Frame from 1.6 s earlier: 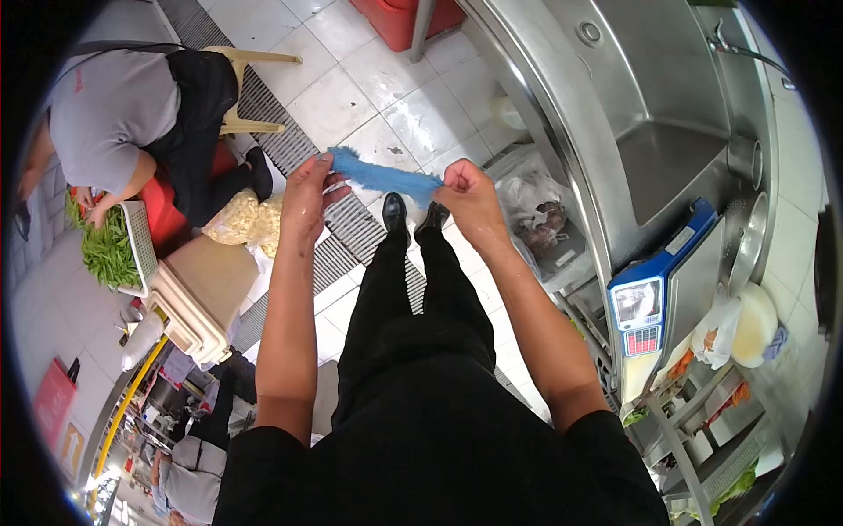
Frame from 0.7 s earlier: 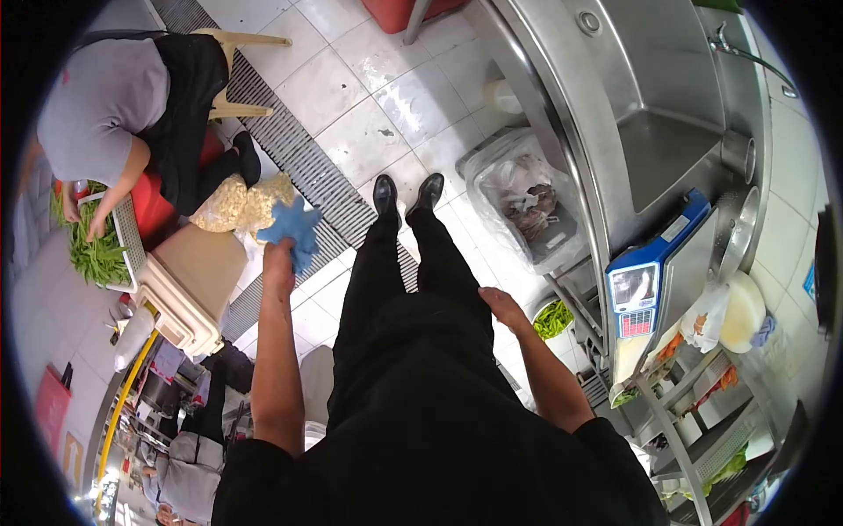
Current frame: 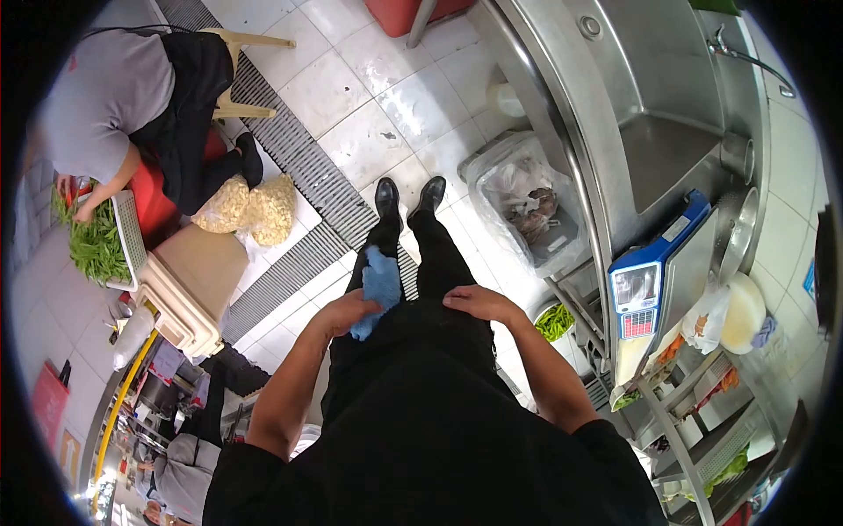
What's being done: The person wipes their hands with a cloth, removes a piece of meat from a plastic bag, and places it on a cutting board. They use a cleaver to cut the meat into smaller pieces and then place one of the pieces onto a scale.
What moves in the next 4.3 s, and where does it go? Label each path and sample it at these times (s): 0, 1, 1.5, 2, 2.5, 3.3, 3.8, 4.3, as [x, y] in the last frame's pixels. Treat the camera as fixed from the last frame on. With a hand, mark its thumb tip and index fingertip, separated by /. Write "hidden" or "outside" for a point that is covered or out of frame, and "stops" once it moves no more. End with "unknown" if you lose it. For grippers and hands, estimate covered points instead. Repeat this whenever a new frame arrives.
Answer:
blue cloth: [378, 287] [314, 232] [332, 244] [335, 247] [321, 239] [351, 272] [482, 224] [326, 260]
left hand: [381, 306]/[386, 301] [332, 244]/[323, 237] [341, 257]/[330, 259] [343, 257]/[338, 251] [314, 242]/[305, 242] [350, 290]/[346, 291] [469, 241]/[473, 231] [319, 293]/[319, 296]
right hand: [445, 301]/[446, 301] [607, 130]/[623, 121] [610, 132]/[625, 122] unknown

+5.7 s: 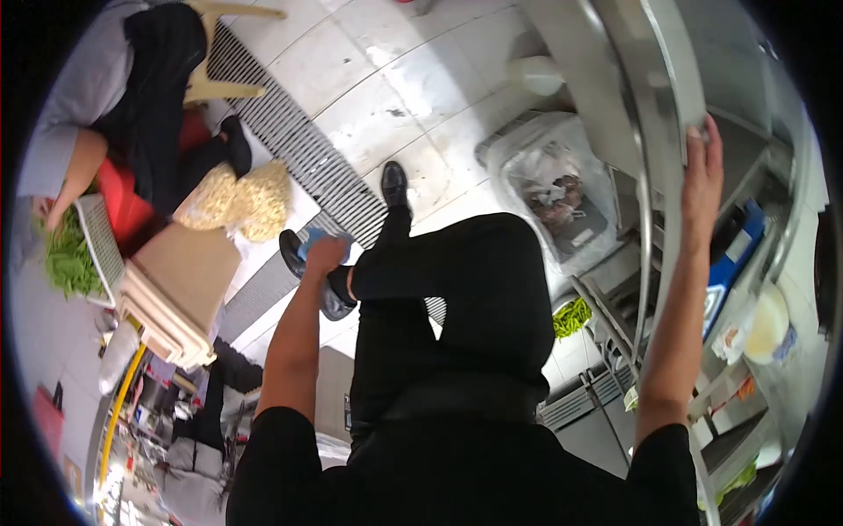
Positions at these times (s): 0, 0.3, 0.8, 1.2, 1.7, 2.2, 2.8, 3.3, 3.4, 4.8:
blue cloth: [323, 241] [534, 237] [476, 241] [527, 296] [428, 284] [373, 364] [530, 330] [558, 323] [534, 315] [531, 299]
left hand: [346, 242]/[336, 247] [538, 287]/[531, 275] [494, 285]/[485, 273] [392, 299]/[374, 305] [393, 304]/[384, 296] [374, 327]/[379, 320] [408, 356]/[400, 353] [726, 219]/[738, 172] [724, 163]/[720, 111] [722, 165]/[716, 100]
right hand: [693, 128]/[702, 117] [691, 133]/[709, 122] [501, 243]/[481, 244] [528, 294]/[518, 282] [425, 290]/[425, 292] [393, 347]/[397, 342] [528, 323]/[518, 324] [561, 329]/[556, 324] [528, 328]/[528, 322] [512, 293]/[510, 294]

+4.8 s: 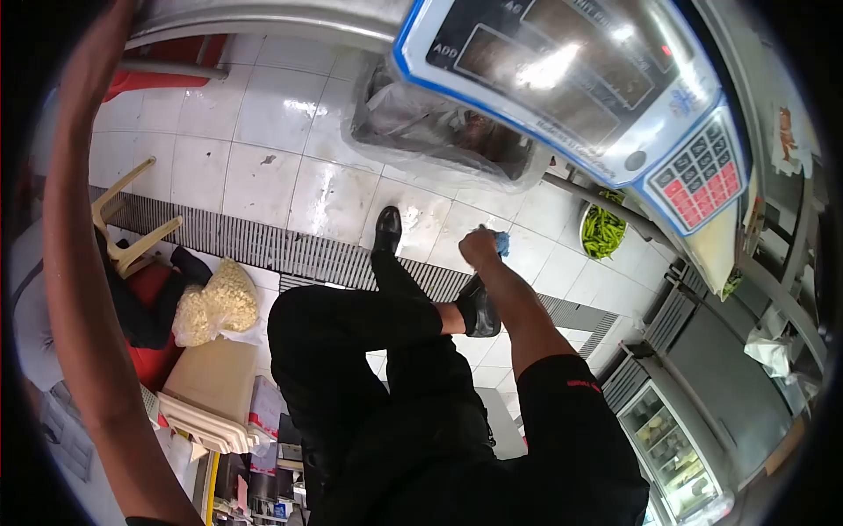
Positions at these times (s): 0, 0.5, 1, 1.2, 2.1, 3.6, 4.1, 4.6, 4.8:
blue cloth: [498, 242] [467, 270] [496, 255] [489, 294] [386, 445] [519, 519] outside outside hidden
right hand: [467, 250]/[470, 251] [476, 284]/[481, 265] [502, 270]/[506, 265] [481, 305]/[488, 303] [373, 431]/[370, 431] outside/[530, 513] outside outside outside

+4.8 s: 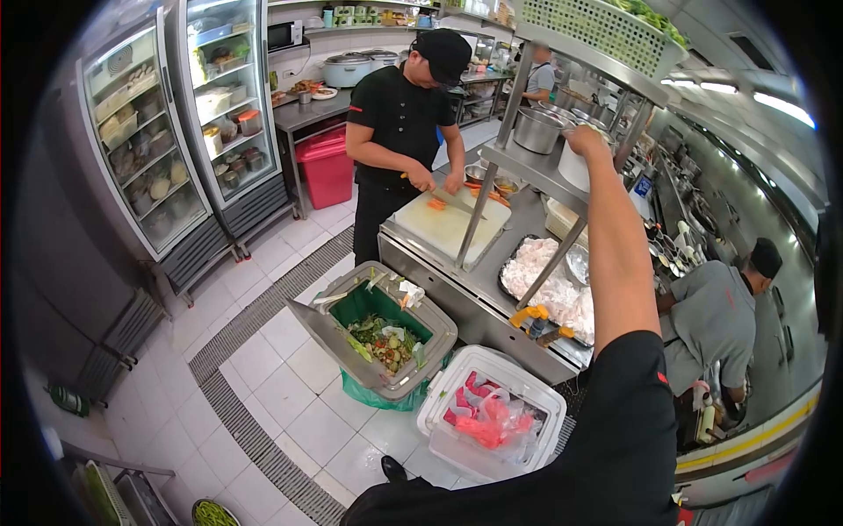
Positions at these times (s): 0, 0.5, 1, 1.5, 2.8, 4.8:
left hand: [320, 514]/[314, 511] outside outside outside unknown
right hand: [564, 132]/[576, 134] [342, 462]/[342, 449] outside outside outside unknown

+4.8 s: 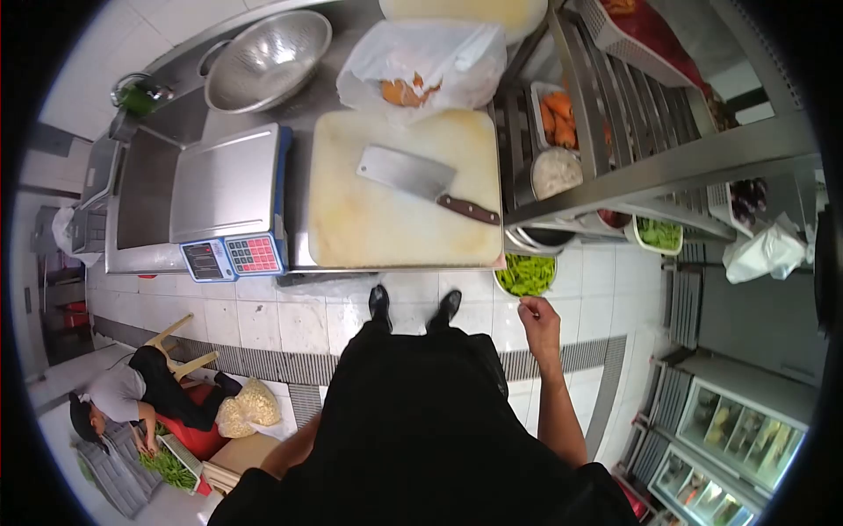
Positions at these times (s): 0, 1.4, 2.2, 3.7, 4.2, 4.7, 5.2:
cleaver with wooden handle: [419, 179] [525, 269] [412, 161] [418, 154] [539, 221] [550, 222] [549, 213]
plastic-wrapped slab of meat: [407, 92] [407, 92] [407, 92] [407, 92] [427, 63] [416, 74] [442, 110]
white plastic bag: [421, 66] [421, 66] [421, 66] [421, 66] [428, 56] [420, 62] [448, 93]
left hand: [336, 373]/[341, 369] [484, 296]/[487, 295] [422, 267]/[424, 268] [404, 60]/[402, 33] [439, 77]/[438, 60] [441, 95]/[441, 78] [431, 110]/[452, 85]
right hand: [518, 307]/[520, 305] [528, 318]/[538, 302] [517, 348]/[498, 344] [446, 207]/[442, 181] [531, 271]/[534, 259] [543, 270]/[545, 256] [546, 256]/[546, 241]

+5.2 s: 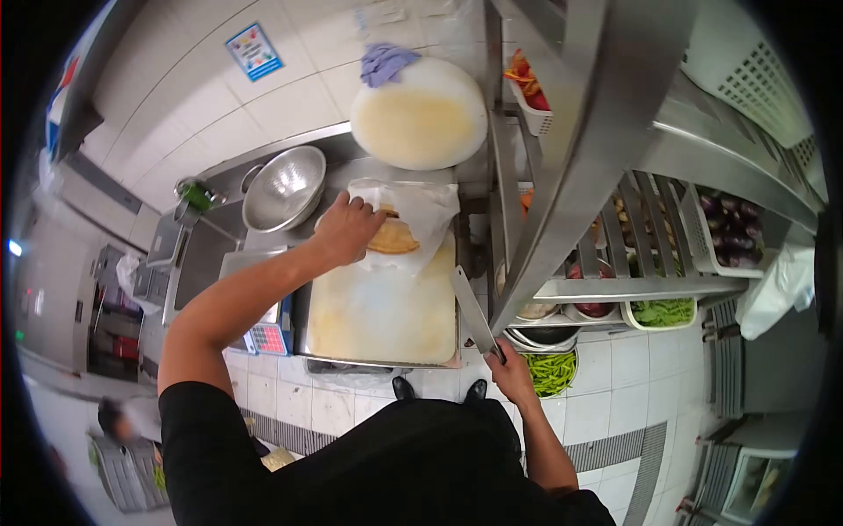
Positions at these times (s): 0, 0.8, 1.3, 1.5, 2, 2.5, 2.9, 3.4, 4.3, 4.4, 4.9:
cleaver with wooden handle: [474, 316] [416, 232] [441, 308] [447, 316] [445, 315] [413, 302] [393, 319] [412, 314] [394, 336] [404, 336] [403, 324]
plastic-wrapped slab of meat: [389, 235] [372, 302] [369, 307] [374, 305] [369, 307] [371, 307] [360, 308] [367, 303] stops
white plastic bag: [406, 217] [377, 205] stops
left hand: [357, 243]/[372, 220] [360, 337]/[356, 320] [372, 295]/[382, 282] [376, 293]/[390, 285] [380, 307]/[387, 303] [381, 283]/[384, 281] [368, 279]/[371, 279] [366, 292]/[372, 286] [357, 283]/[360, 285] [350, 282]/[354, 284] [353, 316]/[356, 311]
right hand: [486, 355]/[492, 341] [433, 258]/[443, 247] [458, 344]/[465, 334] [462, 355]/[470, 343] [460, 348]/[467, 337] [426, 330]/[429, 332] [414, 343]/[417, 344] [432, 343]/[434, 344] [421, 362]/[421, 362] [432, 362]/[432, 362] [425, 347]/[426, 350]

